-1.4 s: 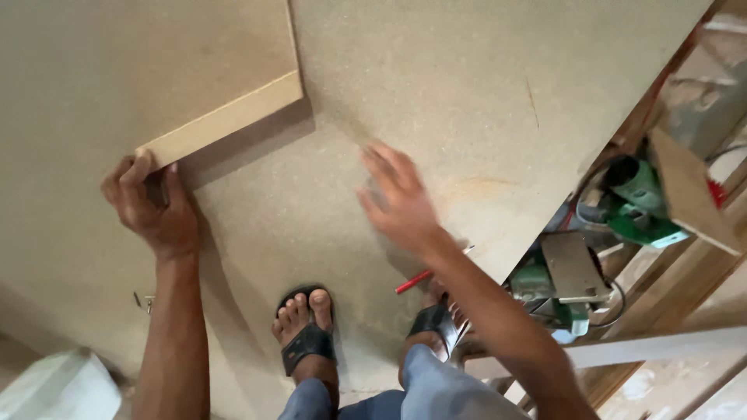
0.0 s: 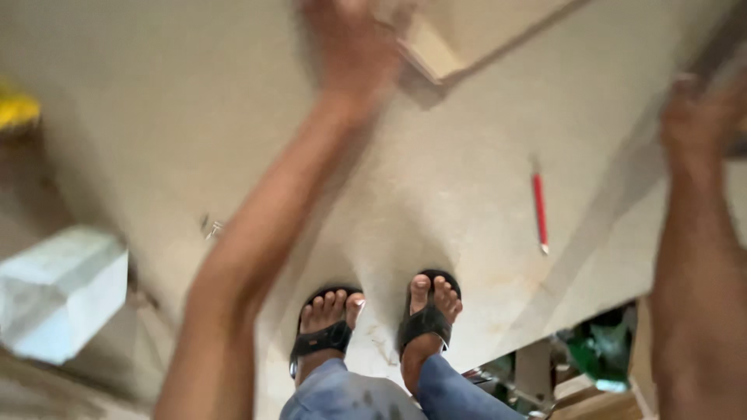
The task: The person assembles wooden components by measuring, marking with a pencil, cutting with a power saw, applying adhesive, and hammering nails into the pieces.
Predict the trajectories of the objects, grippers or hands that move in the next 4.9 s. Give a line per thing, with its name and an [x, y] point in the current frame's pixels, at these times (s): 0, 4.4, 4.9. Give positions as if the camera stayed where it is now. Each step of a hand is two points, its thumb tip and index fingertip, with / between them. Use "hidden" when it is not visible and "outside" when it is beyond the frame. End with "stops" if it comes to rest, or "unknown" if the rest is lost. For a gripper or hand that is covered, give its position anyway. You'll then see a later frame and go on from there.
ball-peen hammer: [714, 64] [334, 32] [319, 34]
right hand: [621, 128]/[631, 121] [322, 65]/[344, 56] [335, 78]/[349, 62]

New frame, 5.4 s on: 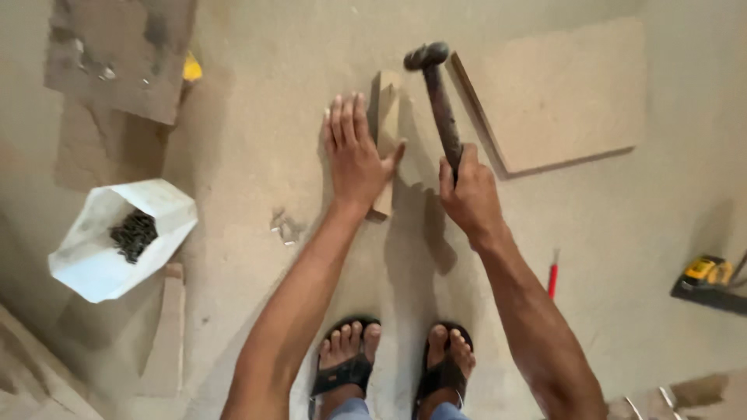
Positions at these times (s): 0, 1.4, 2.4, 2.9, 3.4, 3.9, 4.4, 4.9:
ball-peen hammer: [445, 123] [445, 168] [450, 157] [441, 162] [440, 161] [445, 173] [439, 194] [467, 200]
small steel nail: hidden [246, 256] [294, 232] [397, 173] [400, 166] [391, 170] stops
left hand: [402, 144]/[356, 96] [263, 222]/[262, 216] [302, 201]/[302, 191] [388, 159]/[384, 153] [388, 156]/[384, 150] [386, 159]/[380, 151] [385, 158]/[381, 151] [387, 164]/[374, 141]
right hand: [439, 162]/[453, 157] [435, 177]/[433, 184] [441, 169]/[438, 178] [434, 174]/[431, 182] [431, 173]/[427, 181] [442, 198]/[450, 192] [444, 229]/[459, 215] [463, 236]/[477, 223]

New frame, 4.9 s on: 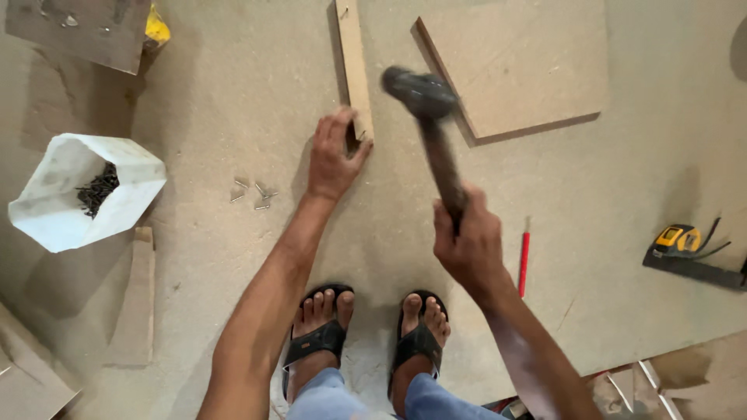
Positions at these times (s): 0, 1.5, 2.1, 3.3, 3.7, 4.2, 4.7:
ball-peen hammer: [444, 169] [469, 149] [466, 149] [458, 133] [455, 122] [434, 92] [430, 91]
small steel nail: hidden hidden hidden hidden [276, 113] [365, 53] [366, 58]
left hand: [369, 139]/[355, 114] [419, 129]/[421, 85] [421, 128]/[421, 88] [288, 161]/[287, 154] [271, 117]/[272, 103] [363, 57]/[356, 51] [361, 57]/[357, 53]
right hand: [439, 205]/[454, 193] [469, 153]/[469, 167] [470, 153]/[471, 166] [450, 141]/[450, 153] [445, 133]/[447, 141] [426, 111]/[429, 119] [423, 105]/[427, 113]

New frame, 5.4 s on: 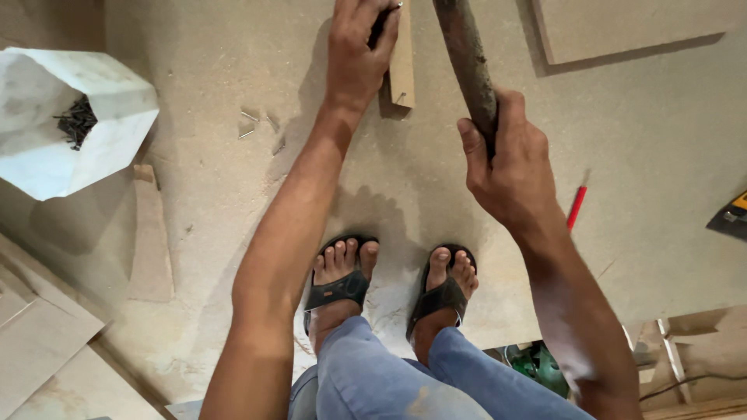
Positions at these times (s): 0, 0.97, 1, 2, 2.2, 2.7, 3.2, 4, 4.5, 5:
narrow wooden strip: [400, 21] [400, 21] [400, 21] [400, 21] [400, 21] [400, 21] [400, 21] [327, 151] [264, 223] [250, 196]
ball-peen hammer: [473, 76] [463, 85] [476, 79] [461, 86] [420, 120] stops
yellow glue tub: outside outside outside outside outside outside [194, 8] outside stops
small steel nail: [397, 5] [391, 48] [391, 48] [391, 48] [391, 48] hidden hidden hidden hidden hidden
left hand: [397, 15]/[390, 2] [417, 54]/outside [418, 53]/outside [381, 48]/[350, 15] outside outside [287, 63]/[290, 27] [365, 166]/[349, 116] [295, 175]/[318, 164] [277, 142]/[314, 121]
right hand: [464, 123]/[485, 95] [449, 127]/[471, 118] [458, 129]/[480, 122] [467, 106]/[496, 78] [469, 107]/[491, 70] [351, 10]/outside [247, 7]/outside outside [288, 54]/outside [351, 78]/[317, 34]

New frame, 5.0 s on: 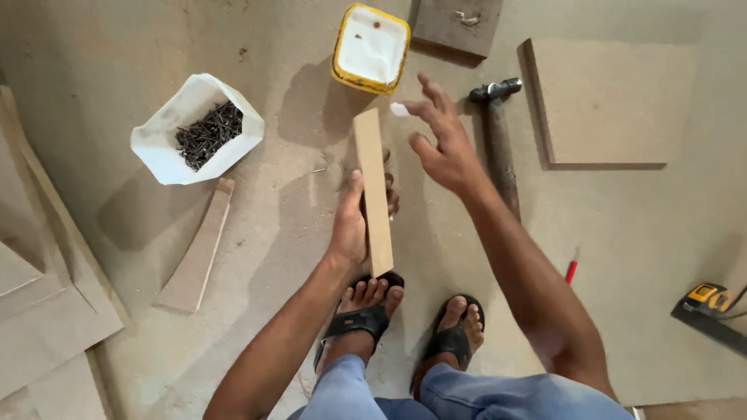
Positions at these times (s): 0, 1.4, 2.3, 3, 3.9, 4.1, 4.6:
narrow wooden strip: [375, 192] [410, 108] [399, 112] [355, 144] [358, 130] [356, 101] [353, 120]
left hand: [355, 173]/[386, 162] [382, 88]/[415, 99] [373, 85]/[408, 92] [338, 124]/[379, 120] [346, 95]/[385, 115] [338, 69]/[379, 84] [338, 87]/[377, 100]
right hand: [416, 138]/[401, 104] [413, 196]/[416, 136] [464, 158]/[474, 122] outside [413, 155]/[385, 104] [390, 204]/[359, 160] [404, 180]/[381, 127]

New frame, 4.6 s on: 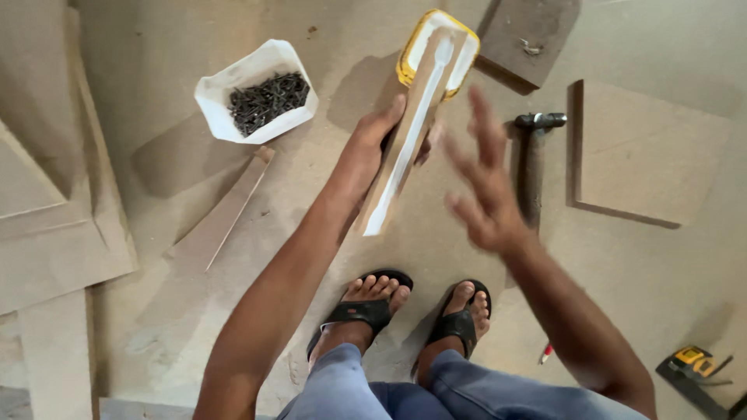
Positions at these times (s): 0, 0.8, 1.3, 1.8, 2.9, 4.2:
narrow wooden strip: [411, 132] [385, 163] [366, 172] [360, 156] [560, 108] [562, 100]
light angled MDF panel: [648, 154] [648, 154] [648, 154] [648, 154] [723, 184] [728, 163]
dark stained board: [531, 35] [535, 41] [555, 4] [468, 23] [549, 27] [549, 27]
yellow glue tub: [439, 54] [439, 54] [439, 54] [449, 61] [634, 55] [634, 55]
left hand: [399, 95]/[430, 116] [373, 131]/[398, 155] [354, 140]/[380, 159] [343, 128]/[373, 142] [575, 74]/[580, 82] [583, 64]/[587, 74]
right hand: [444, 201]/[435, 145] [520, 61]/[583, 24] [501, 32]/[595, 5] [396, 97]/outside [584, 175]/[573, 140] [574, 207]/[630, 181]

